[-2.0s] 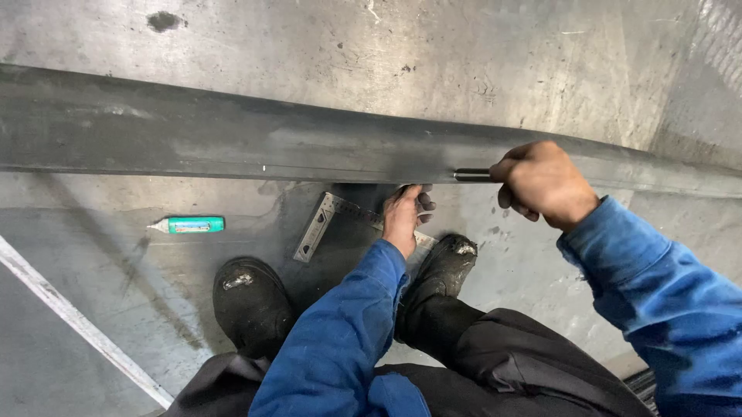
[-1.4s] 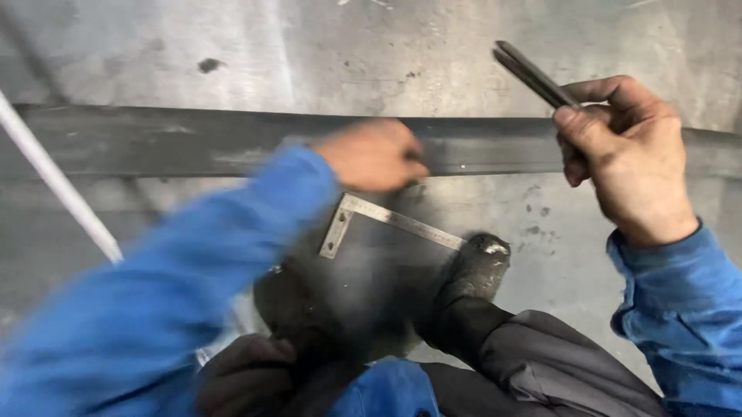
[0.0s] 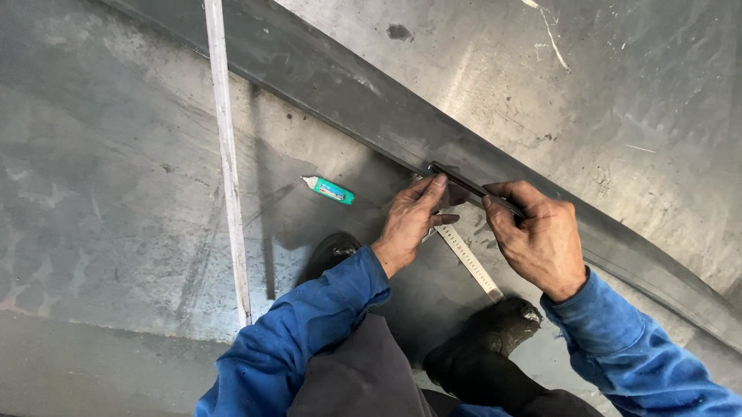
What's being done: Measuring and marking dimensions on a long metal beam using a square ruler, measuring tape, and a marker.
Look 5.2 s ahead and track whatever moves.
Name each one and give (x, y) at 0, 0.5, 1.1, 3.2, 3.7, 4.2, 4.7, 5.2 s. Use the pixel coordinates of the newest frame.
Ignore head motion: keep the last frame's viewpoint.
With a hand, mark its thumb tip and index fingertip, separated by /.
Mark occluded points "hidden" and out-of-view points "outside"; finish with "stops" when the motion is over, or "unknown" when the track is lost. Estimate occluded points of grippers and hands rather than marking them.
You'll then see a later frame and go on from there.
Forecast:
dark metal dividers: (473, 189) (463, 177) (446, 167) (542, 206) (483, 190) (415, 193) (298, 74) (232, 34)
white measuring tape: (228, 162) (228, 162) (228, 162) (232, 120) outside outside outside outside
left hand: (440, 180)/(449, 178) (442, 186)/(455, 184) (443, 185)/(459, 183) (253, 176)/(217, 151) outside/(3, 216) (109, 53)/(108, 46) outside (207, 116)/(207, 72)
right hand: (490, 204)/(489, 191) (497, 187)/(498, 189) (471, 172)/(472, 170) (553, 216)/(560, 233) (507, 205)/(500, 195) (440, 216)/(433, 207) (310, 92)/(310, 76) (251, 46)/(254, 38)

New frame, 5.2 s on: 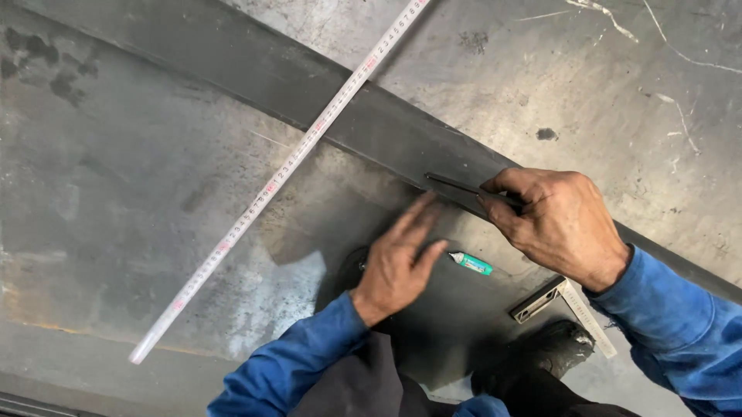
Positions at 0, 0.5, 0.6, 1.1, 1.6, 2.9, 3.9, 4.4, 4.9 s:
dark metal dividers: (473, 191) (464, 187) (463, 186) (484, 168) (448, 174) (472, 203) (436, 188) (473, 250) (472, 224)
left hand: (443, 247)/(440, 211) (454, 255)/(446, 212) (455, 256)/(448, 211) (449, 257)/(453, 209) (450, 252)/(450, 216) (455, 198)/(462, 224) (431, 202)/(453, 215) (449, 242)/(461, 246) (444, 209)/(452, 214)
right hand: (494, 204)/(492, 195) (489, 205)/(485, 197) (491, 207)/(490, 193) (523, 184)/(504, 175) (491, 190)/(475, 182) (484, 230)/(504, 200) (459, 192)/(454, 212) (490, 283)/(481, 281) (486, 252)/(483, 247)

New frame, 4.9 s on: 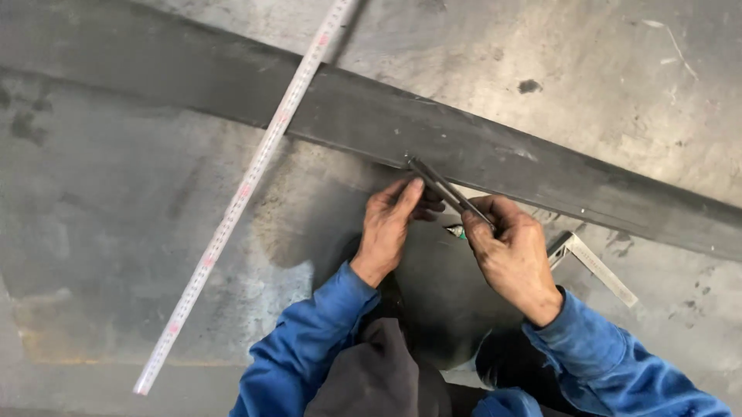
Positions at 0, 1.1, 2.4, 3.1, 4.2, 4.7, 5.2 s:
dark metal dividers: (450, 193) (443, 182) (428, 164) (410, 167) (428, 152) (409, 163) (407, 161)
left hand: (418, 183)/(430, 186) (418, 174)/(423, 172) (411, 169)/(433, 178) (405, 165)/(424, 167) (368, 166)/(388, 175) (368, 173)/(387, 181) (372, 177)/(394, 188)
right hand: (468, 220)/(466, 215) (466, 207)/(460, 207) (454, 176)/(442, 163) (447, 193)/(431, 171) (450, 162)/(433, 147) (430, 190)/(452, 182) (448, 182)/(445, 182)

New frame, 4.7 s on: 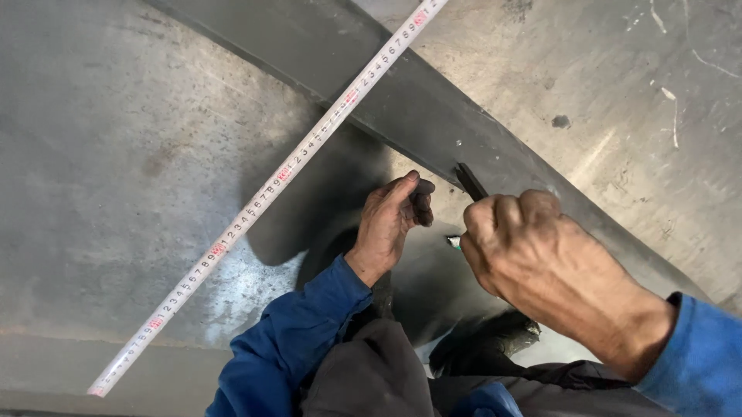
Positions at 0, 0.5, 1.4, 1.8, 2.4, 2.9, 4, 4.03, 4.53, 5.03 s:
dark metal dividers: (472, 184) (470, 181) (425, 280) (431, 282) (431, 282) hidden hidden hidden hidden hidden
steel square ruler: (542, 277) (542, 277) (542, 277) (542, 277) (542, 277) (530, 271) (703, 353) (707, 352) (664, 317) (638, 308)
teal marker pen: (454, 242) (454, 242) (454, 242) (454, 242) (493, 247) (591, 308) (663, 401) (659, 394) (597, 337) (585, 335)
white measuring tape: (269, 193) (269, 193) (477, 217) outside outside outside outside outside outside hidden
left hand: (412, 177)/(428, 190) (419, 185)/(437, 201) (379, 142)/(347, 116) (492, 255)/(488, 238) (510, 277)/(508, 263) (533, 265)/(517, 240) (682, 366)/(710, 359) (680, 370)/(710, 363) (617, 350)/(654, 350) (592, 264)/(631, 240)
right hand: (493, 221)/(514, 217) (512, 216)/(508, 215) (448, 294)/(444, 282) (566, 339)/(568, 316) (573, 334)/(557, 310) (635, 321)/(615, 319) outside/(712, 415) outside/(706, 405) (630, 350)/(620, 344) (623, 345)/(613, 336)

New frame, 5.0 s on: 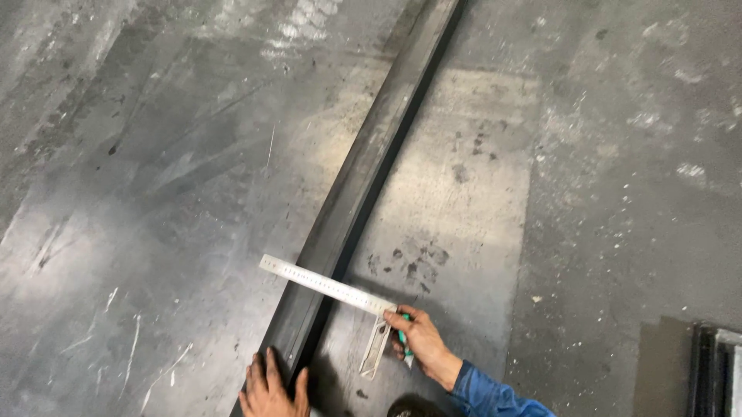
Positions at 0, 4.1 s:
left hand: (308, 371)/(270, 354) (307, 356)/(280, 341)
right hand: (387, 315)/(385, 320) (377, 335)/(376, 333)

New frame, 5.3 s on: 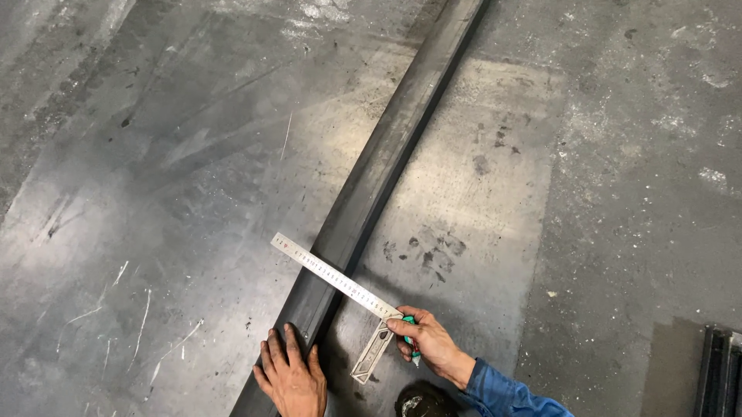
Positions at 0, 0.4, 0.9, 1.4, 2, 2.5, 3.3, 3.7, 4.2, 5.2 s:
steel square ruler: (354, 292) (352, 291) (360, 230) (349, 205) (372, 187) (508, 141) (433, 133) (451, 142) (383, 202) (368, 208)
teal marker pen: (410, 337) (411, 335) (414, 262) (402, 225) (423, 207) (511, 205) (458, 158) (483, 172) (446, 216) (421, 221)
left hand: (316, 351)/(287, 331) (317, 350)/(288, 328) (361, 292)/(321, 266) (361, 243)/(321, 217) (365, 256)/(322, 216) (362, 252)/(319, 216) (353, 209)/(351, 226) (338, 212)/(347, 233) (343, 201)/(342, 208) (352, 196)/(346, 205)
right hand: (390, 324)/(385, 324) (391, 323)/(387, 325) (394, 252)/(397, 254) (386, 216)/(387, 221) (411, 204)/(415, 202) (519, 180)/(512, 179) (450, 142)/(445, 143) (477, 150)/(469, 153) (428, 211)/(427, 211) (399, 227)/(402, 229)

